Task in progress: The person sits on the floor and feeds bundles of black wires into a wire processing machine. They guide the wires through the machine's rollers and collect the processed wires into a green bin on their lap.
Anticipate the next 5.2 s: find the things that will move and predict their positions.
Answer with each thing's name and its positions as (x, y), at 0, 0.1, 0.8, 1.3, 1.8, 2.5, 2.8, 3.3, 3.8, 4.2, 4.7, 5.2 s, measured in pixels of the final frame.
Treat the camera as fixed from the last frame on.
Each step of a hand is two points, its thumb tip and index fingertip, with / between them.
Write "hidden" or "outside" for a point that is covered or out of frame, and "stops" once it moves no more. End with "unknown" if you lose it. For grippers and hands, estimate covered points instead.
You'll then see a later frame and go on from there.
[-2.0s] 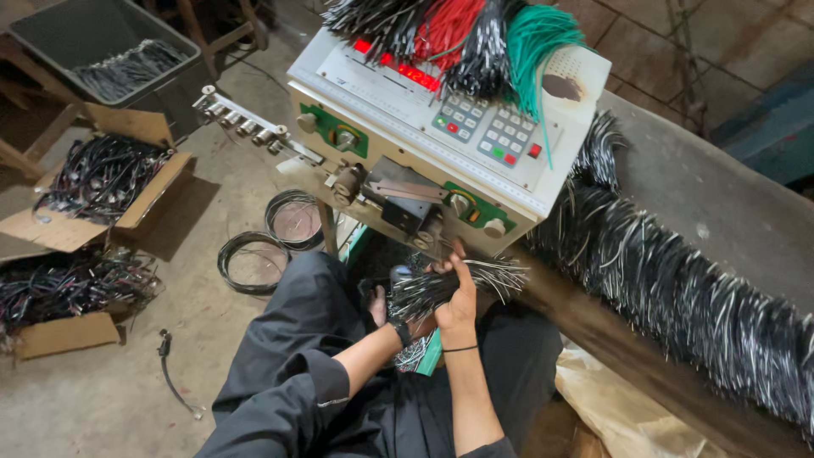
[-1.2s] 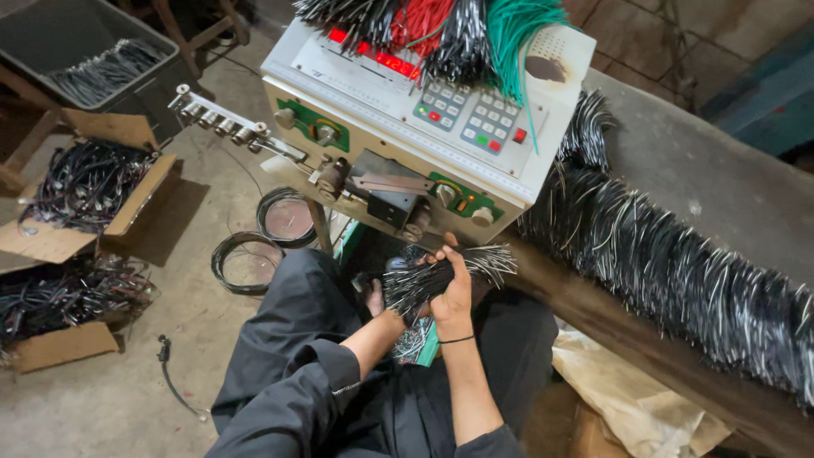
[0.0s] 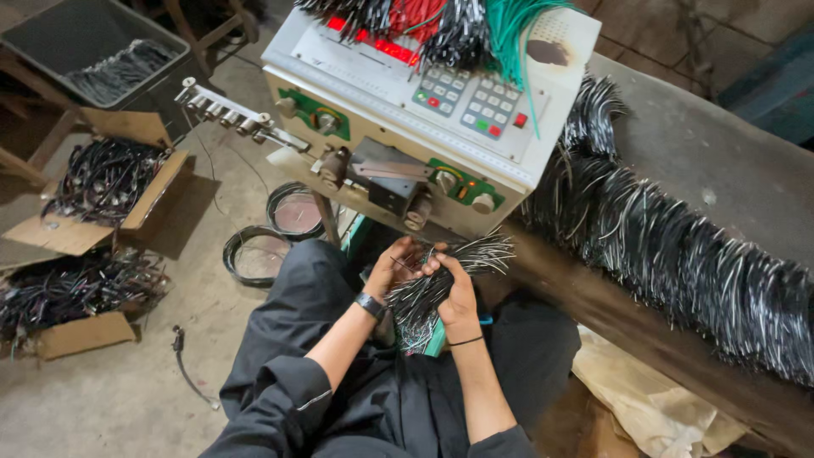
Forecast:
bundle of cut black wires: (445, 276) (446, 275) (447, 268) (437, 268) (390, 284) (384, 310) (389, 300) (380, 313) (349, 330) (462, 340) (687, 138) (637, 102)
left hand: (406, 239)/(416, 241) (395, 246)/(405, 246) (388, 274)/(387, 266) (401, 309)/(407, 269) (376, 301)/(374, 299) (383, 290)/(376, 292) (388, 260)/(385, 264) (376, 248)/(370, 264) (310, 252)/(326, 268) (305, 256)/(337, 267) (376, 260)/(384, 273) (412, 235)/(415, 248)
right hand: (441, 258)/(440, 251) (436, 257)/(435, 252) (432, 248)/(420, 250) (397, 303)/(392, 293) (342, 358)/(339, 344) (346, 371)/(347, 344) (365, 359)/(370, 349) (368, 366)/(368, 352) (364, 382)/(362, 366) (478, 402)/(473, 374) (652, 102)/(654, 103) (612, 72)/(636, 70)

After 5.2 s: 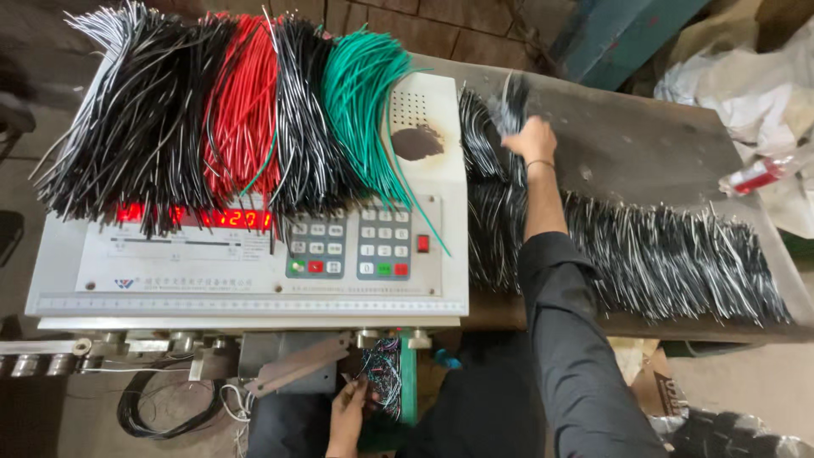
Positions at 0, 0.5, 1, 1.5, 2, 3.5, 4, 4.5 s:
bundle of cut black wires: (513, 114) (499, 154) stops
left hand: (365, 370)/(374, 382) (366, 390)/(376, 399) (387, 454)/(395, 447) outside outside outside outside outside
right hand: (500, 132)/(522, 124) (525, 233)/(536, 225) (442, 450)/(448, 421) outside outside/(430, 452) (444, 450)/(449, 424) outside/(445, 438) outside/(445, 435)

